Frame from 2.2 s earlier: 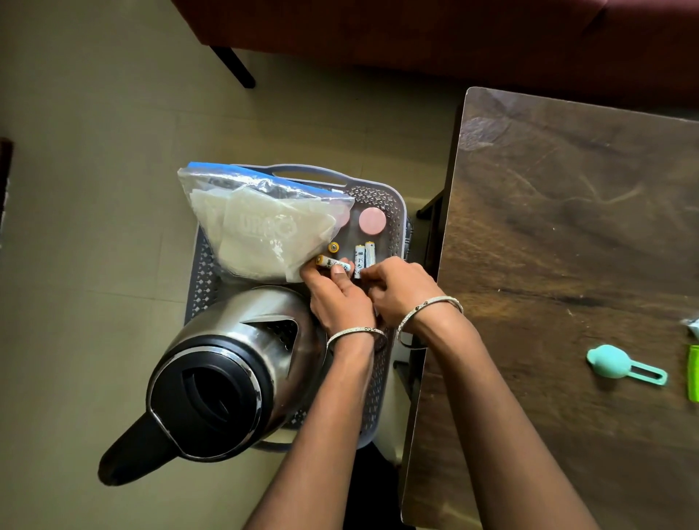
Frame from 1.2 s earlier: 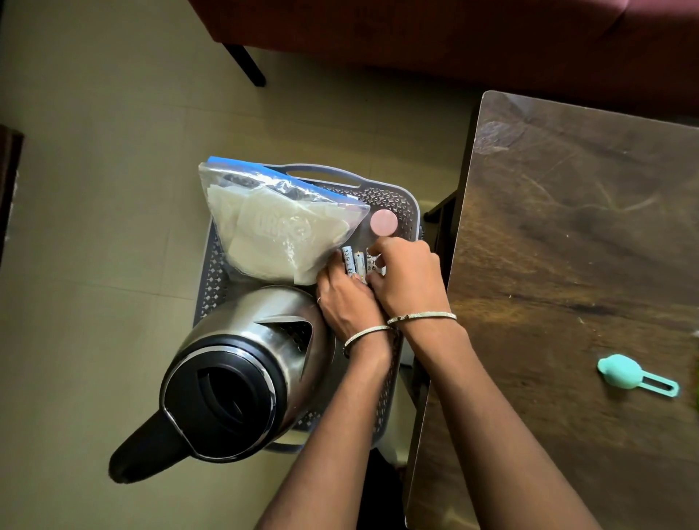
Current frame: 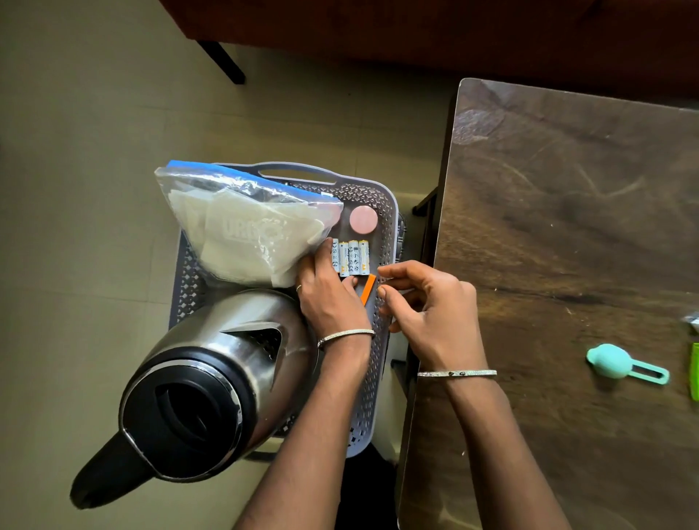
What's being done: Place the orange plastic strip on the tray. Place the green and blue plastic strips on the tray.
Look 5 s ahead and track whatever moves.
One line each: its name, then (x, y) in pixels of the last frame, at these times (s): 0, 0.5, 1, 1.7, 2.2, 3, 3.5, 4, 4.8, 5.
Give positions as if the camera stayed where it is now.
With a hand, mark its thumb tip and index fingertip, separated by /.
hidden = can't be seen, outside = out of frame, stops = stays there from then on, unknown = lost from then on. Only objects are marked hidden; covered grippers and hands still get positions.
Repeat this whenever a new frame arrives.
orange plastic clip strip: (368, 290) (358, 309) (351, 324) (361, 300) (358, 319) (362, 325) stops
mint blue scoop clip: (623, 364) (623, 364) (623, 364) (623, 364) (623, 364) (623, 364) (623, 364) (623, 364) (636, 366) (637, 358)
lime green plastic clip strip: (695, 372) (695, 372) (695, 372) (695, 372) (695, 372) (695, 372) (695, 372) (695, 372) outside outside
left hand: (352, 281)/(328, 239) (350, 335)/(337, 291) (351, 369)/(337, 330) (364, 336)/(356, 310) (343, 354)/(344, 314) outside outside (670, 391)/(662, 408) (655, 366)/(653, 383) (651, 369)/(652, 382)
right hand: (386, 288)/(379, 275) (375, 305)/(364, 294) (360, 306)/(376, 284) (363, 297)/(360, 280) (434, 320)/(428, 303) outside outside outside outside outside

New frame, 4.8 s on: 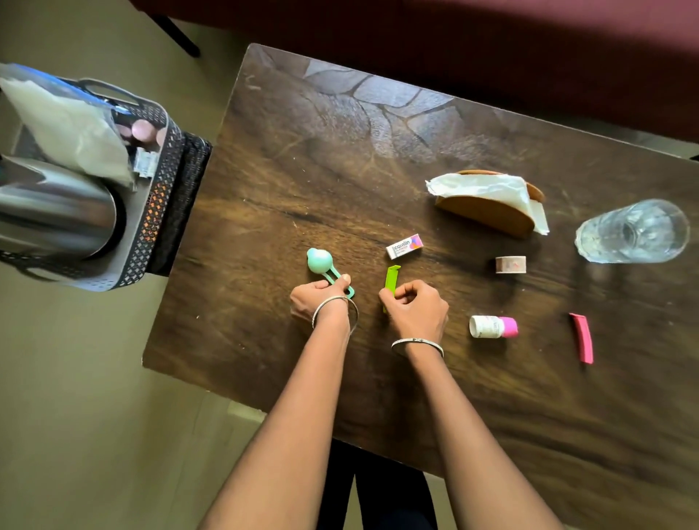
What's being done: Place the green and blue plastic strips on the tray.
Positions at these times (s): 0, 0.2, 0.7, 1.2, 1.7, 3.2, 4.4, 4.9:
mint blue scoop clip: (327, 268) (329, 262) (271, 261) (117, 200) (135, 197) (137, 204) stops
lime green plastic clip strip: (391, 282) (387, 292) (325, 285) (185, 234) (177, 218) (130, 246) (152, 257) (152, 257)
left hand: (352, 276)/(339, 284) (351, 279)/(337, 282) (276, 285)/(263, 278) (112, 222)/(107, 215) (122, 224)/(122, 210) (98, 245)/(100, 247) (92, 237)/(102, 234) (338, 309)/(344, 309)
right hand: (383, 289)/(393, 298) (379, 296)/(386, 304) (309, 286)/(318, 297) (156, 236)/(172, 231) (147, 218)/(156, 211) (93, 260)/(98, 253) (219, 275)/(211, 268) (387, 336)/(381, 327)

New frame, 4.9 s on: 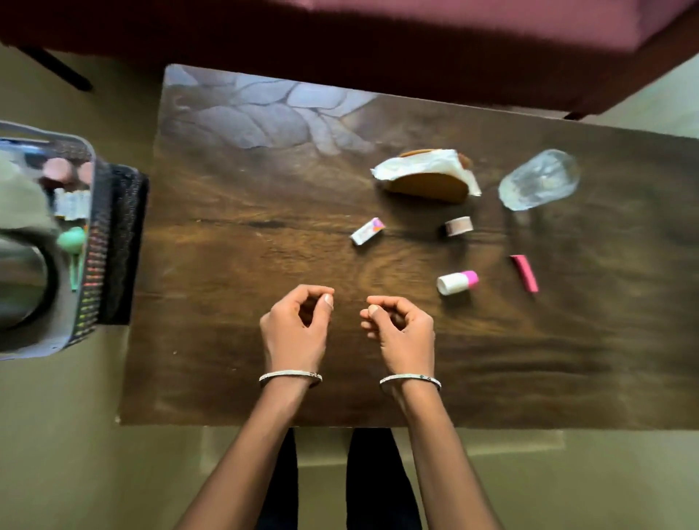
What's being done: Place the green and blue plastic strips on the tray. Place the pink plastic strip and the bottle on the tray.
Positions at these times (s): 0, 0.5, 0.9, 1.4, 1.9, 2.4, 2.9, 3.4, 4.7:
pink plastic clip strip: (525, 272) (525, 272) (524, 269) (504, 281) (386, 334) (179, 404) (24, 373) (51, 314) (64, 310)
small white bottle with pink cap: (458, 282) (458, 282) (455, 280) (441, 287) (344, 328) (98, 445) outside outside (38, 321)
left hand: (327, 295)/(333, 294) (487, 278)/(491, 276) (467, 294)/(460, 266) (463, 288)/(446, 275) (359, 335)/(345, 321) (95, 452)/(76, 443) outside outside (32, 350)/outside
right hand: (375, 310)/(369, 303) (545, 295)/(545, 286) (515, 272)/(527, 266) (497, 280)/(504, 278) (378, 331)/(388, 321) (169, 399)/(193, 381) (34, 348)/(34, 354) (46, 288)/(48, 284) outside/(3, 332)

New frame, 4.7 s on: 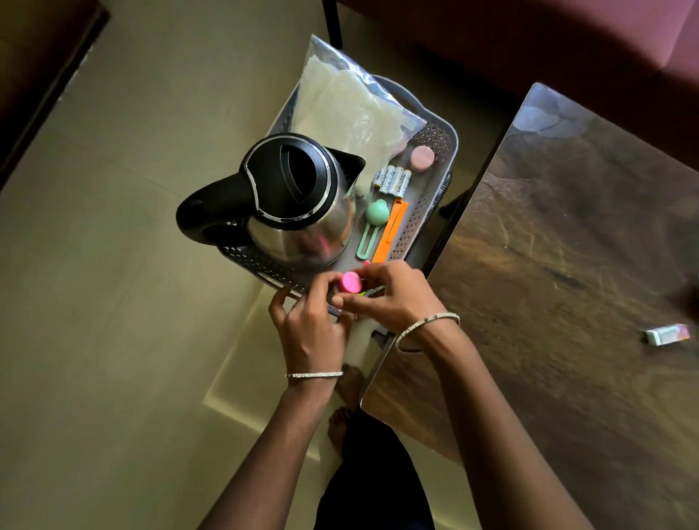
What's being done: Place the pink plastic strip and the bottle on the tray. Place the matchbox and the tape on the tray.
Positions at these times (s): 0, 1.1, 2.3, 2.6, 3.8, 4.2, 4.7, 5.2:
small white bottle with pink cap: (351, 283) (348, 260) stops
small white and pink matchbox: (666, 334) (666, 334) (666, 334) (673, 334) (524, 371) (351, 336) (299, 299) (284, 288)
small beige tape roll: outside outside outside outside (613, 359) (437, 319) (334, 285) (325, 287)
left hand: (352, 313)/(342, 281) (336, 338)/(338, 322) outside/(691, 331) (684, 354)/(677, 327) (541, 392)/(521, 368) (360, 343)/(347, 347) (306, 305)/(297, 309) (292, 293)/(287, 297)
right hand: (332, 302)/(343, 287) (411, 311)/(412, 293) outside outside (613, 383)/(632, 349) (435, 330)/(455, 309) (332, 292)/(339, 270) (344, 300)/(333, 285)

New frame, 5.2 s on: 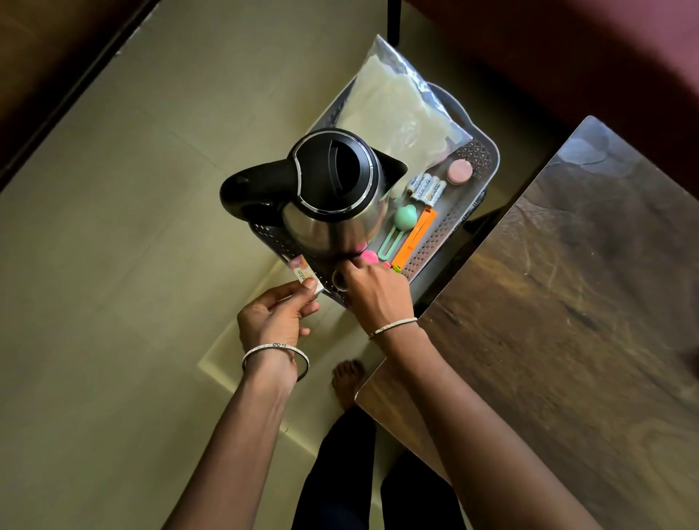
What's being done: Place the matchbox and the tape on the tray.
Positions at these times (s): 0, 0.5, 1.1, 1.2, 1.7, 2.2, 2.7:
small white and pink matchbox: (306, 274) (316, 271) (395, 286) (407, 265) (414, 234) (405, 247) (424, 252)
left hand: (313, 280)/(307, 284) (324, 275)/(318, 279) (388, 282)/(389, 278) (397, 266)/(403, 259) (398, 271)/(404, 255) (381, 273)/(392, 263) (406, 298)/(417, 289)
right hand: (359, 296)/(351, 279) (365, 297)/(357, 281) (399, 267)/(398, 265) (413, 251)/(412, 250) (422, 225)/(420, 218) (427, 223)/(427, 212) (449, 274)/(445, 270)

